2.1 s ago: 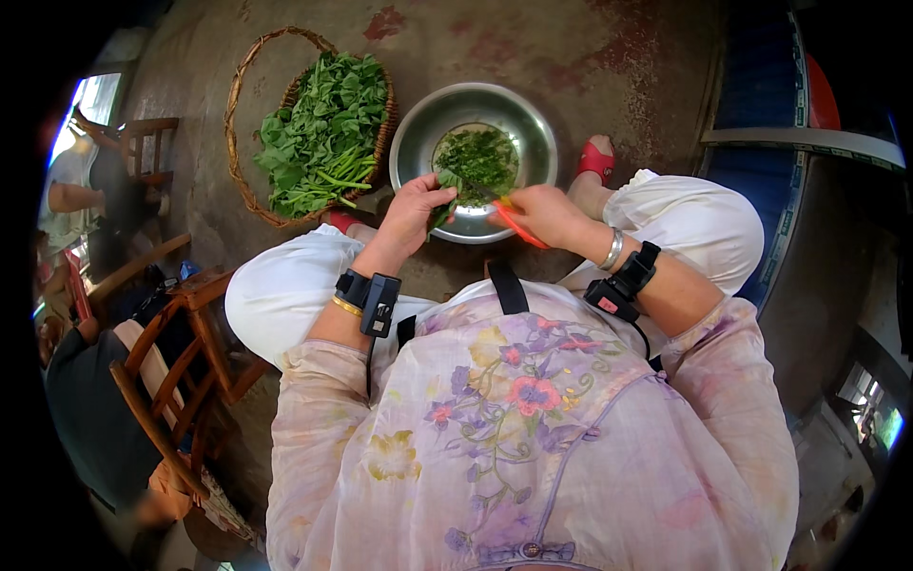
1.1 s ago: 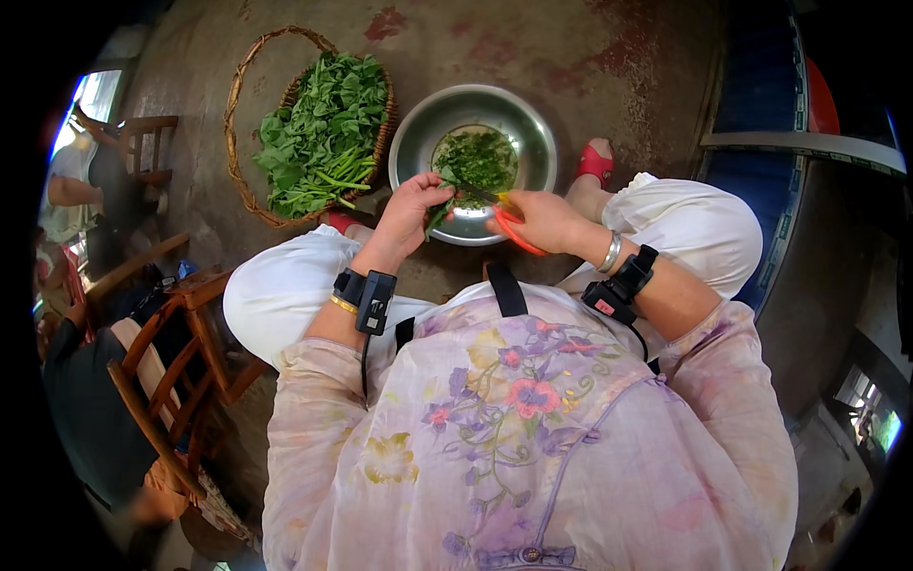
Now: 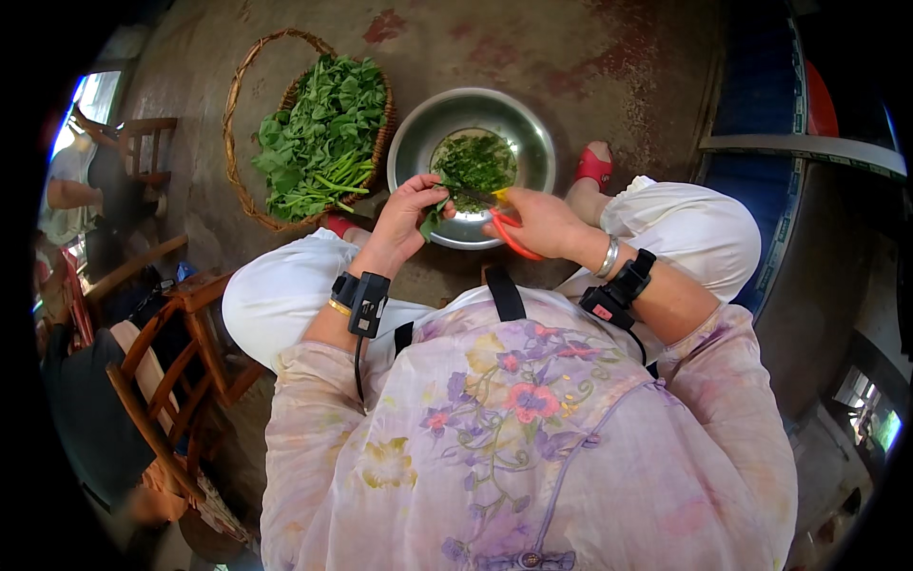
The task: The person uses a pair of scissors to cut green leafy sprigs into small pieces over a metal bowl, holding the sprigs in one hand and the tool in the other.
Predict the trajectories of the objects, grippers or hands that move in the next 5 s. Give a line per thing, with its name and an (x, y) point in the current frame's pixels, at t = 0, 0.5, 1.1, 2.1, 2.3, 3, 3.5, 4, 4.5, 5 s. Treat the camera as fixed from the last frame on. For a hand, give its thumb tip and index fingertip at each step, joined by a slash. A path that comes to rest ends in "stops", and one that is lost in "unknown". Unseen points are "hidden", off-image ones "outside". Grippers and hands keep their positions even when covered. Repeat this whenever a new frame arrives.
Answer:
left hand: (441, 192)/(441, 182) (442, 191)/(440, 184) (446, 191)/(443, 182) (449, 189)/(452, 188) (450, 191)/(454, 190) (450, 190)/(458, 191) (450, 196)/(451, 191) (451, 192)/(455, 195) (446, 188)/(451, 191) (453, 192)/(452, 184)

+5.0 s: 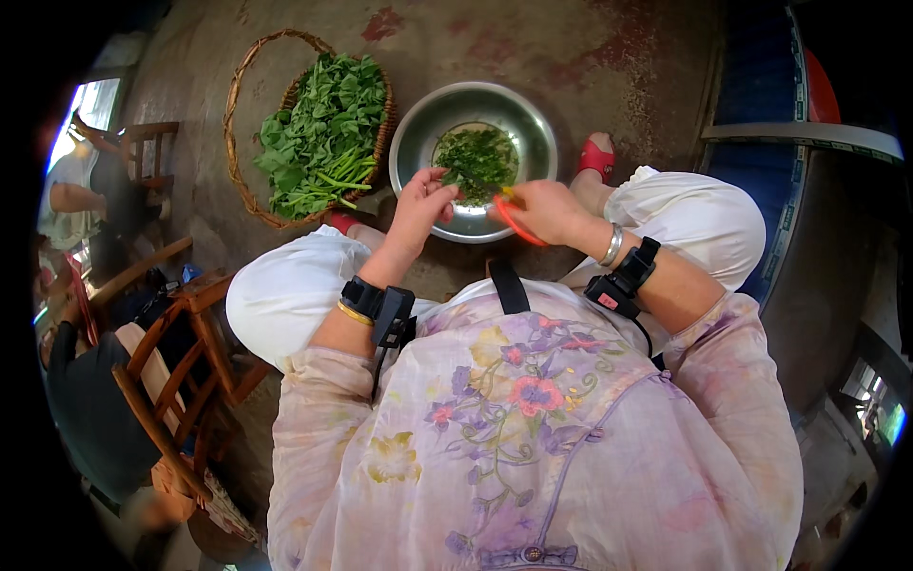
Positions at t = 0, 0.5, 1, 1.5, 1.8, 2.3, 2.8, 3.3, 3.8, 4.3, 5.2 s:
right hand: (494, 216)/(524, 213) (492, 215)/(523, 213) (491, 221)/(515, 216) (486, 227)/(514, 217) (490, 220)/(522, 216) (486, 227)/(516, 215) (501, 215)/(519, 208) (509, 199)/(533, 200) (503, 208)/(519, 212) (489, 218)/(516, 206) (491, 211)/(519, 205)

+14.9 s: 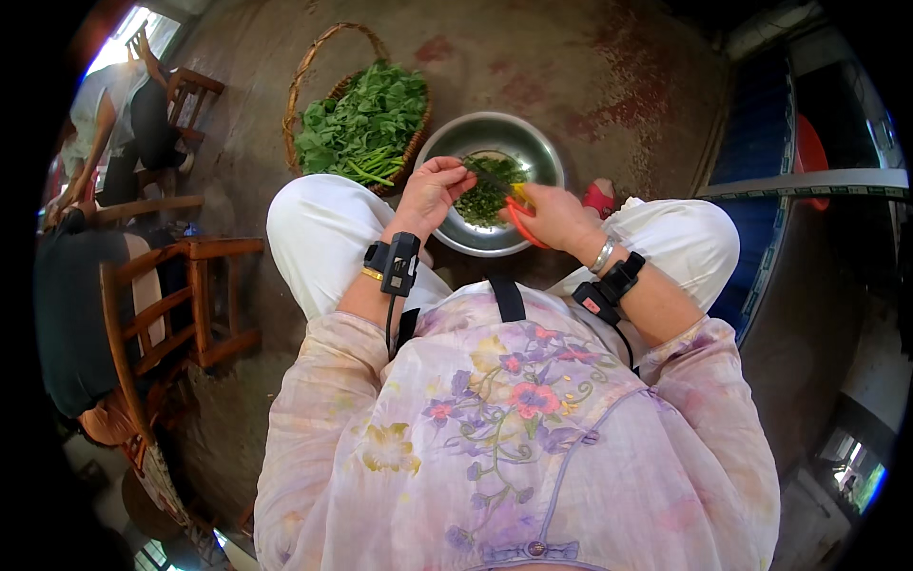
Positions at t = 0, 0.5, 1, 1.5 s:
left hand: (460, 169)/(457, 163) (462, 170)/(456, 165) (447, 174)/(447, 170) (412, 206)/(413, 205)

